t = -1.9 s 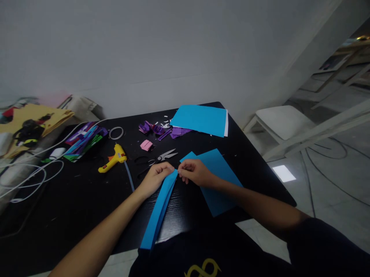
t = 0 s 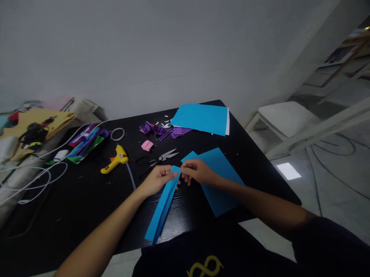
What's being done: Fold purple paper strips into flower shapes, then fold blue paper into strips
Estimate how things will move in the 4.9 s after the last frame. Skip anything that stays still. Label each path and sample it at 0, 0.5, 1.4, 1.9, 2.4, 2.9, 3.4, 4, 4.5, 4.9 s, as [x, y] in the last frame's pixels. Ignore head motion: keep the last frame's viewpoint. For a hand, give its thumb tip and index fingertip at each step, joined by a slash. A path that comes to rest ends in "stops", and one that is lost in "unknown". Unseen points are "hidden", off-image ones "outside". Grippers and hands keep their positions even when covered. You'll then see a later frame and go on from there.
folded blue paper strip: [164, 200] [164, 200] [164, 200] [164, 200] [165, 202] [166, 194] [173, 151] [183, 175] [191, 184] [194, 189]
left hand: [179, 174]/[181, 177] [179, 173]/[181, 177] [180, 173]/[180, 177] [180, 173]/[180, 177] [182, 175]/[182, 179] [182, 174]/[181, 179] [160, 157]/[158, 159] [169, 162]/[165, 156] [173, 164]/[168, 159] [176, 168]/[172, 164]
right hand: [178, 170]/[181, 174] [179, 171]/[181, 174] [178, 172]/[181, 174] [178, 171]/[181, 174] [179, 170]/[181, 174] [180, 166]/[182, 169] [197, 140]/[199, 146] [183, 176]/[178, 179] [175, 175]/[177, 177] [175, 169]/[177, 175]

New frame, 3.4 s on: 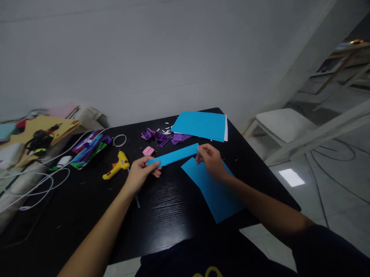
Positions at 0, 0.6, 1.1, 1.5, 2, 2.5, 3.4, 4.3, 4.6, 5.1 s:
folded blue paper strip: [173, 157] [184, 181] [192, 189] [195, 195] [195, 194] [199, 192] [198, 186] [194, 199] [195, 200] [203, 194]
left hand: [162, 162]/[159, 164] [170, 167]/[166, 162] [174, 170]/[169, 164] [177, 174]/[173, 170] [177, 174]/[173, 170] [176, 174]/[174, 171] [174, 173]/[175, 170] [177, 173]/[176, 170] [178, 173]/[179, 170] [180, 176]/[181, 169]
right hand: [197, 146]/[198, 152] [184, 181]/[178, 185] [175, 181]/[177, 183] [176, 175]/[178, 181] [176, 176]/[180, 180] [176, 174]/[178, 182] [179, 175]/[179, 184] [175, 179]/[175, 182] [177, 175]/[182, 178] [178, 172]/[184, 175]

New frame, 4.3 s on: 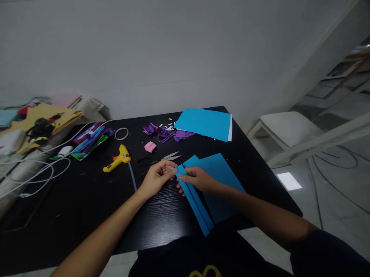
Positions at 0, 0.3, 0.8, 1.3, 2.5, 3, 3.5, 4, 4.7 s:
folded blue paper strip: [194, 197] [195, 198] [203, 193] [204, 194] [205, 193] stops
left hand: [178, 170]/[177, 167] [180, 170]/[180, 167] [181, 173]/[182, 166] [180, 177]/[181, 171] [179, 178]/[182, 173] [179, 178]/[182, 173] [178, 177]/[182, 175] [178, 178]/[182, 175] [175, 172]/[178, 171]
right hand: [176, 176]/[175, 178] [178, 172]/[182, 176] [180, 169]/[185, 172] [181, 172]/[182, 173] unknown

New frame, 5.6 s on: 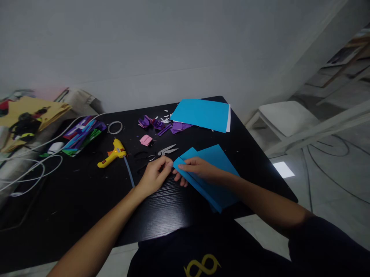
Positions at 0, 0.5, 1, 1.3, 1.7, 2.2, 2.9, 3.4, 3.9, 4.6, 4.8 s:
folded blue paper strip: [198, 184] [199, 182] [200, 184] [201, 185] [201, 185] [202, 185] [202, 186] [197, 181] [195, 178] [188, 174] [183, 172]
left hand: [172, 163]/[171, 169] [173, 164]/[172, 170] [174, 165]/[173, 171] [175, 167]/[174, 173] [172, 166]/[175, 165] [174, 169]/[179, 166] [176, 166]/[175, 169] [173, 162]/[171, 167] [172, 159]/[169, 165] [177, 166]/[172, 170] [171, 169]/[167, 172]
right hand: [175, 166]/[175, 175] [175, 168]/[177, 176] [174, 169]/[176, 176] [174, 169]/[178, 177] [176, 167]/[177, 173] [176, 168]/[177, 174] [175, 170]/[178, 177] [174, 173]/[175, 178] [175, 170]/[174, 177] [176, 174]/[177, 180] [182, 177]/[186, 180]

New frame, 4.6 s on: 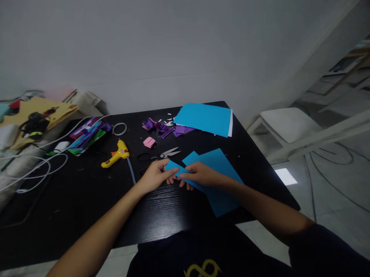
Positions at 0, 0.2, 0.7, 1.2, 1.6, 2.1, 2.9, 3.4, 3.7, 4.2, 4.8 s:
folded blue paper strip: [190, 178] [185, 175] [179, 177] [178, 175] [180, 174] stops
left hand: [179, 169]/[175, 173] [174, 172]/[169, 175] [165, 179]/[161, 178] [165, 180]/[167, 172] [173, 182]/[177, 183] stops
right hand: [178, 177]/[179, 183] [184, 180]/[187, 183] [193, 176]/[188, 170] [190, 179]/[185, 180] [189, 178]/[187, 182] stops

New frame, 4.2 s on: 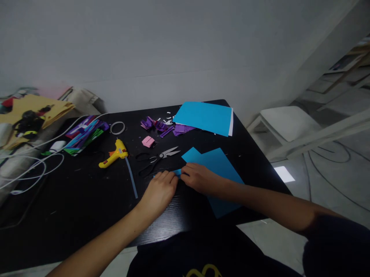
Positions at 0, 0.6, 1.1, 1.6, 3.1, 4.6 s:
folded blue paper strip: [179, 172] [179, 171] [180, 171] [179, 174] [188, 225] [186, 225]
left hand: [173, 182]/[174, 185] [172, 181]/[174, 184] [172, 180]/[174, 184] [172, 182]/[175, 180] [175, 241]/[184, 235] [176, 240]/[185, 233]
right hand: [184, 177]/[186, 182] [186, 179]/[186, 183] [186, 177]/[185, 183] [186, 179]/[181, 180] [201, 234]/[197, 235] [197, 235]/[191, 236]

